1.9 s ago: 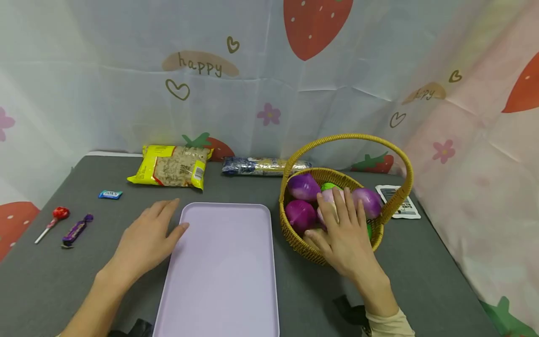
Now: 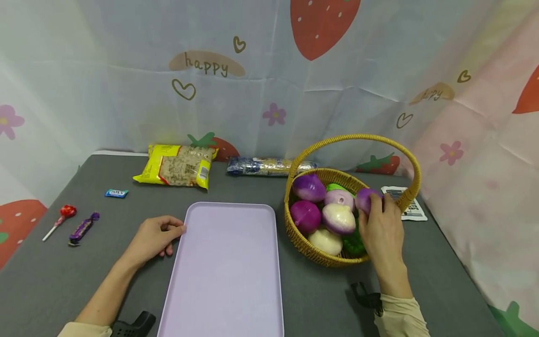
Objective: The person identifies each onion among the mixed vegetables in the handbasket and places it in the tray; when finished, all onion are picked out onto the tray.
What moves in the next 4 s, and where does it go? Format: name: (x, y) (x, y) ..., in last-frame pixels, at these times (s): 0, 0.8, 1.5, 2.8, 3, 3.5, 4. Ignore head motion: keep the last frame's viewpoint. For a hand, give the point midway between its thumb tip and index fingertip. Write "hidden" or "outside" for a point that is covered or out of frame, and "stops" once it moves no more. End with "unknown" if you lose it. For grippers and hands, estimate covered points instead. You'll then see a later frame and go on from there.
large purple onion: (368, 202) (365, 193) (226, 284) (210, 298) stops
right hand: (357, 201) (354, 195) (229, 286) (209, 304) (211, 303) (242, 255) (322, 204)

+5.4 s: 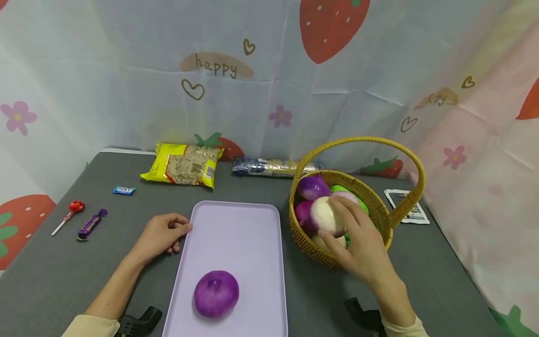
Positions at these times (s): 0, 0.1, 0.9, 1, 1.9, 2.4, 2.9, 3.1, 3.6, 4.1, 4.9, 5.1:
large white onion: (328, 215) (319, 222) (259, 299) (257, 304) (255, 312) (257, 313) stops
right hand: (317, 213) (307, 220) (257, 300) (256, 305) (252, 313) (250, 313) (258, 281) (272, 255) (318, 184) (308, 178) (303, 182) (306, 185)

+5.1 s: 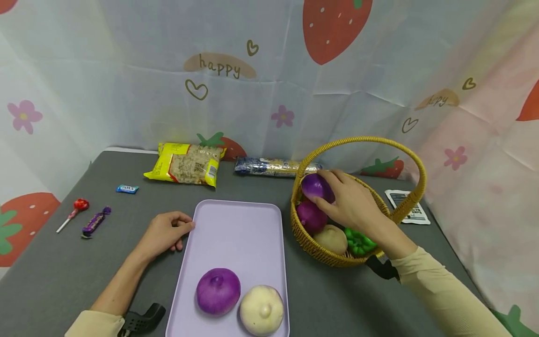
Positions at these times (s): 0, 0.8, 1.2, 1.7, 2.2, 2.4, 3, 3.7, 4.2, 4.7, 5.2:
dark purple onion: (318, 190) (276, 248) (268, 258) (267, 262) stops
magenta onion: (312, 217) (312, 217) (312, 217) (312, 217) (312, 217) (312, 217) (312, 217) (308, 215) (308, 217) (309, 217) (294, 207)
right hand: (308, 184) (274, 244) (266, 256) (267, 260) (266, 261) (266, 261) (268, 250) (300, 204) (301, 213) (301, 212) (284, 205)

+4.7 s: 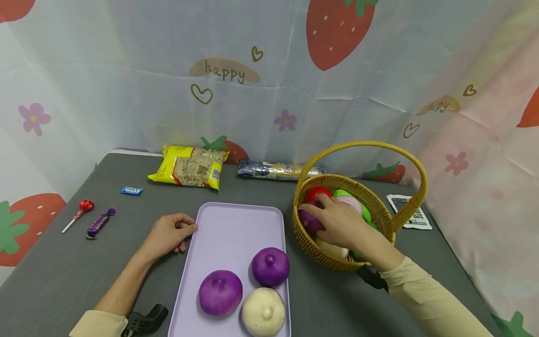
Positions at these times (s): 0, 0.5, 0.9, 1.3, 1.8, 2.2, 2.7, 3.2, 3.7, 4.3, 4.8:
magenta onion: (311, 220) (297, 210) (259, 220) (236, 239) (229, 251) (231, 246) (231, 245) stops
right hand: (303, 215) (287, 208) (254, 218) (233, 235) (227, 245) (231, 240) (230, 239) (233, 236) (291, 205) (327, 195) (329, 203)

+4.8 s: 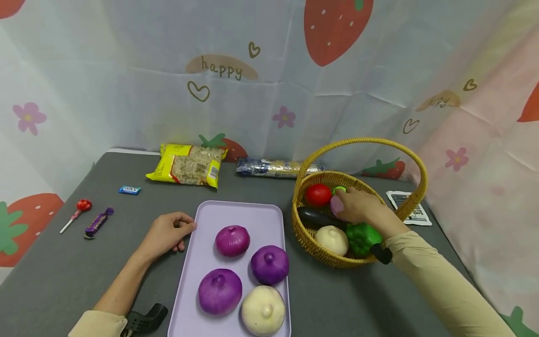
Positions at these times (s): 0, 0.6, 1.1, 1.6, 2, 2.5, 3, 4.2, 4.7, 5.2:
purple onion with pale base: (342, 205) (327, 196) (285, 214) (265, 217) (262, 222) (261, 228) stops
small white onion: (332, 241) (332, 241) (332, 241) (332, 241) (332, 241) (332, 241) (332, 241) (330, 239) (329, 235) (320, 208)
right hand: (328, 200) (315, 190) (273, 210) (259, 212) (261, 218) (260, 220) (260, 222) (317, 232) (318, 228) (302, 201)

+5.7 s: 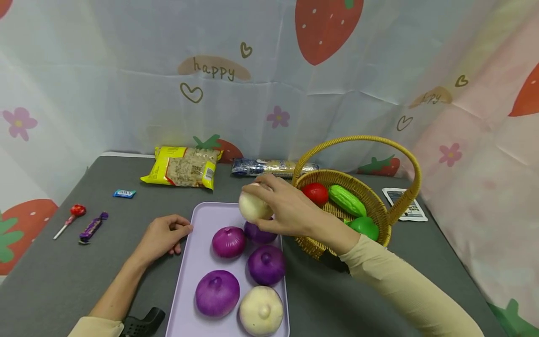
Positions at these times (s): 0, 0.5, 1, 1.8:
small white onion: (255, 204) (232, 192) (222, 204) (224, 216)
right hand: (249, 202) (228, 193) (221, 201) (225, 209)

